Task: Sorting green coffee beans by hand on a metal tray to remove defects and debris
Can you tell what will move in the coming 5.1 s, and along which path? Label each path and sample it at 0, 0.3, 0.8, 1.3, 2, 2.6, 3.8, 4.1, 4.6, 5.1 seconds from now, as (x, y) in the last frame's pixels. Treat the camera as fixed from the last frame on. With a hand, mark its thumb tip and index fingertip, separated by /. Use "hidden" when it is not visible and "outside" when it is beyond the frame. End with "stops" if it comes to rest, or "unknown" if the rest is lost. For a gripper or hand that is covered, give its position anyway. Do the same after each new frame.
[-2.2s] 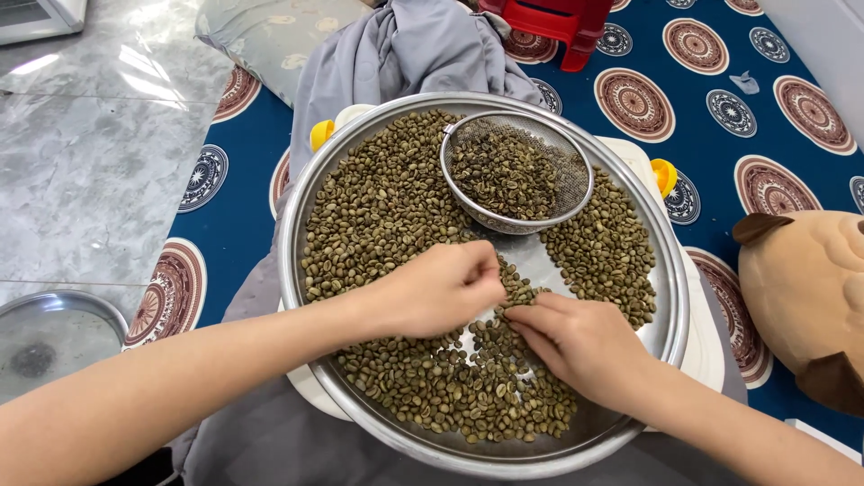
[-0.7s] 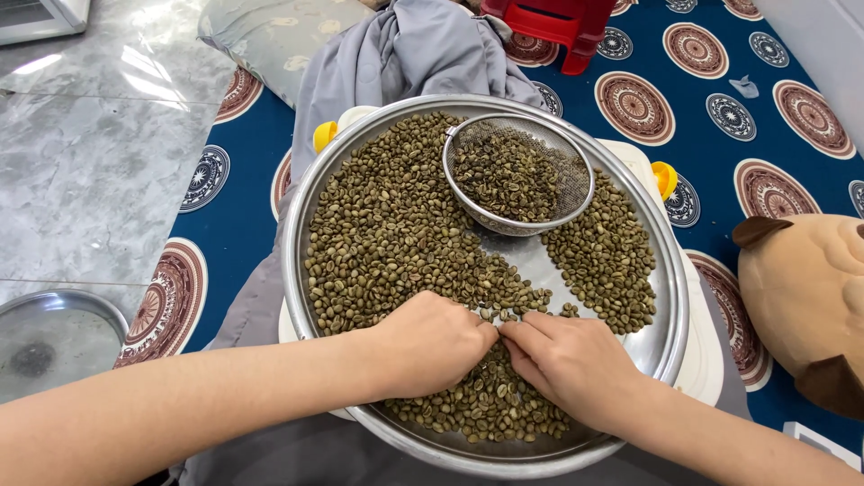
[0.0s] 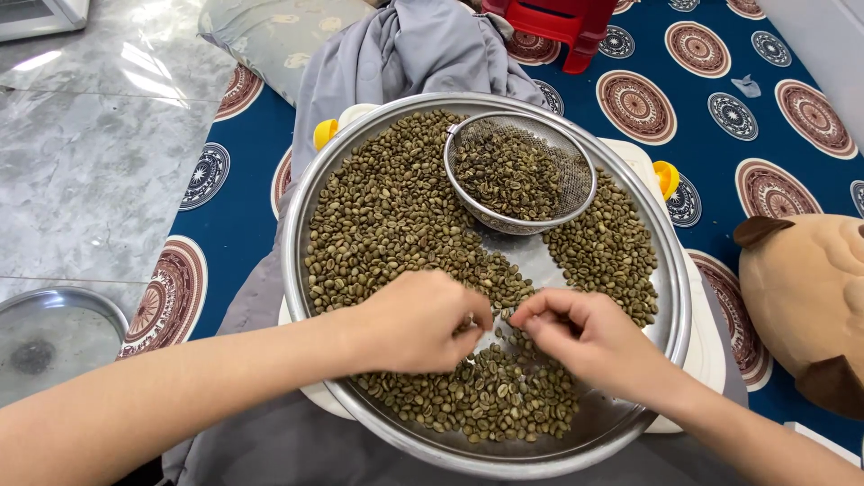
green coffee beans: (497, 351) (496, 351) (499, 352) (511, 359) (519, 359) (524, 350) (494, 364) (493, 361) stops
left hand: (463, 335)/(474, 331) (465, 344)/(462, 337) (474, 336)/(472, 321) (487, 342)/(493, 348) (519, 327)/(521, 328) (504, 345)/(495, 335) (465, 362)/(460, 357) (464, 353)/(456, 348) (439, 326)/(437, 324) (458, 348)/(452, 343)
right hand: (532, 331)/(514, 334) (520, 349)/(510, 334) (535, 334)/(521, 339) (538, 363)/(517, 346) (541, 332)/(536, 337) (568, 310)/(556, 321) (521, 365)/(502, 349) (517, 374)/(507, 351) (532, 361)/(511, 347) (519, 365)/(499, 348)

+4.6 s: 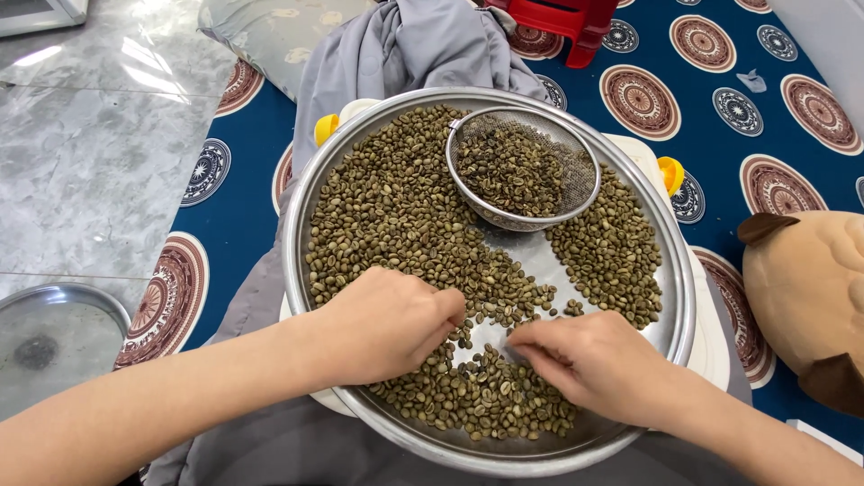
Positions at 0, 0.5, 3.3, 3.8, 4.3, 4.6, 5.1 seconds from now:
green coffee beans: (491, 354) (489, 359) (500, 356) (485, 360) (508, 362) (499, 370) (491, 365)
left hand: (441, 323)/(439, 321) (461, 345)/(455, 340) unknown
right hand: (534, 359)/(514, 345) (522, 363)/(502, 346) (545, 330)/(520, 343) (506, 362)/(494, 344) (585, 348)/(555, 344) (544, 381)/(522, 363) (524, 386)/(507, 357)

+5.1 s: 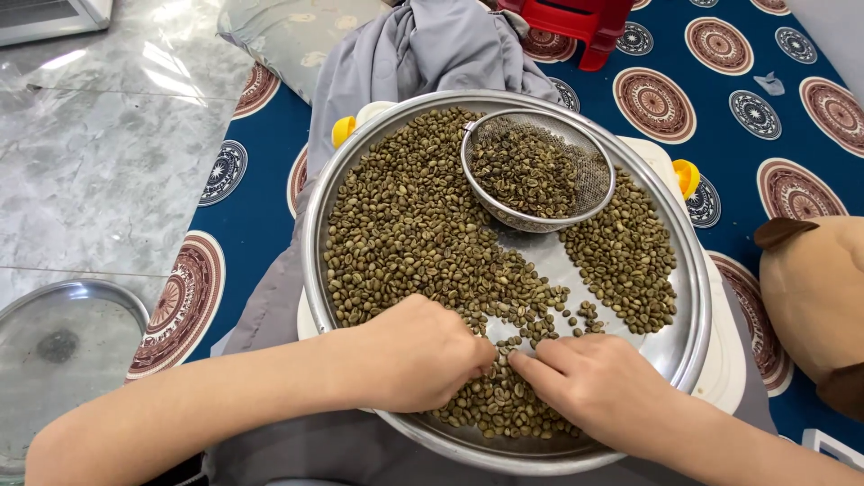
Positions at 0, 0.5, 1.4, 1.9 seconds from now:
green coffee beans: (502, 364) (521, 363) (518, 353) (513, 354)
left hand: (463, 368)/(458, 365) (476, 374)/(470, 367) (450, 341)/(453, 331) (468, 349)/(464, 343)
right hand: (535, 386)/(518, 356) (557, 319)/(545, 328) (507, 308)/(500, 318) (544, 358)/(529, 344)

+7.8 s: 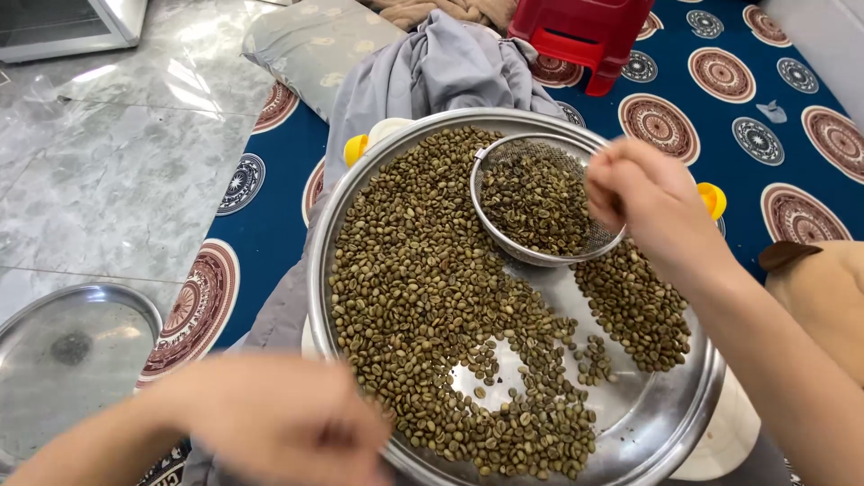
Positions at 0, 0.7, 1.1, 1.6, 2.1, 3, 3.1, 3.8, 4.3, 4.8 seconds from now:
green coffee beans: (529, 358) (520, 330) (521, 319) (496, 305) (519, 313) (522, 321) (522, 321) (534, 319) (538, 330) (551, 339)
left hand: (341, 477)/(332, 477) (583, 172)/(580, 175) (535, 194)/(562, 174) (491, 235)/(496, 238) (484, 266)/(496, 266) (498, 306)/(507, 293) (501, 307)/(510, 294) (545, 264)/(547, 255) (519, 207)/(535, 173) (504, 313)/(519, 293)
right hand: (605, 181)/(592, 195) (533, 323)/(520, 298) (539, 318)/(536, 302) (515, 294)/(510, 284) (574, 275)/(556, 262) (548, 321)/(538, 298) (545, 324)/(539, 302) (564, 268)/(551, 278) (606, 291)/(588, 278) (612, 352)/(595, 331)

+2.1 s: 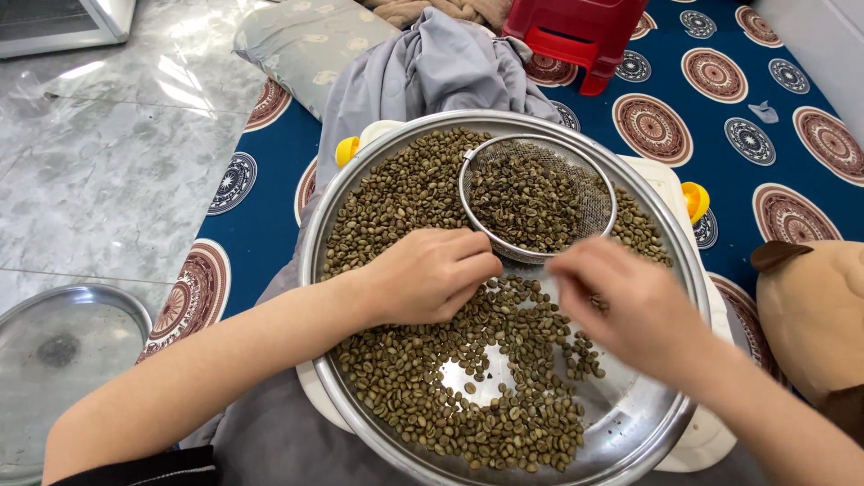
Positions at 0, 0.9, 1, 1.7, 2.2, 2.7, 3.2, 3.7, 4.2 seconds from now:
green coffee beans: (513, 317) (516, 324) (516, 324) (528, 323) (532, 334) (545, 343) (548, 345) (546, 347) (534, 354)
left hand: (478, 269)/(491, 270) (492, 309)/(502, 297) (495, 311)/(504, 298) (540, 269)/(542, 259) (513, 210)/(530, 176) (498, 317)/(513, 297) (504, 321)/(520, 303) (487, 329)/(516, 312) (500, 345)/(509, 334)
right hand: (568, 279)/(551, 266) (542, 324)/(532, 301) (539, 327)/(533, 305) (558, 272)/(545, 282) (600, 295)/(582, 281) (606, 355)/(589, 334) (596, 364)/(585, 344) (592, 368)/(575, 347) (566, 367)/(547, 347)

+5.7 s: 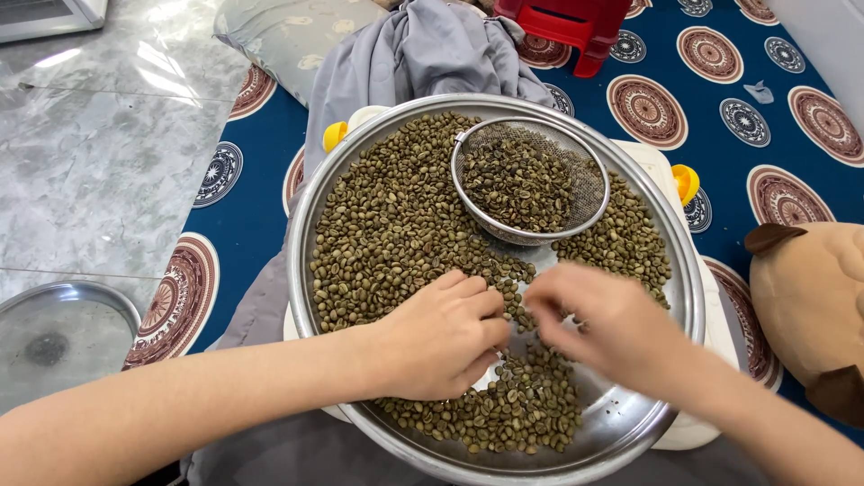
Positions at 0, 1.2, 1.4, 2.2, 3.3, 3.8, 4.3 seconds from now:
green coffee beans: (524, 346) (505, 359) (501, 359) (532, 348) (526, 356) (535, 363) (499, 388)
left hand: (487, 354)/(487, 337) (476, 352)/(486, 335) (480, 353)/(481, 345) (499, 294)/(499, 291) (475, 351)/(485, 340) (484, 391)/(481, 382) (506, 240)/(501, 238)
right hand: (541, 314)/(530, 301) (530, 376)/(510, 356) (524, 379)/(509, 352) (554, 244)/(540, 219) (535, 331)/(529, 316) (562, 188)/(558, 149) (523, 399)/(506, 384)

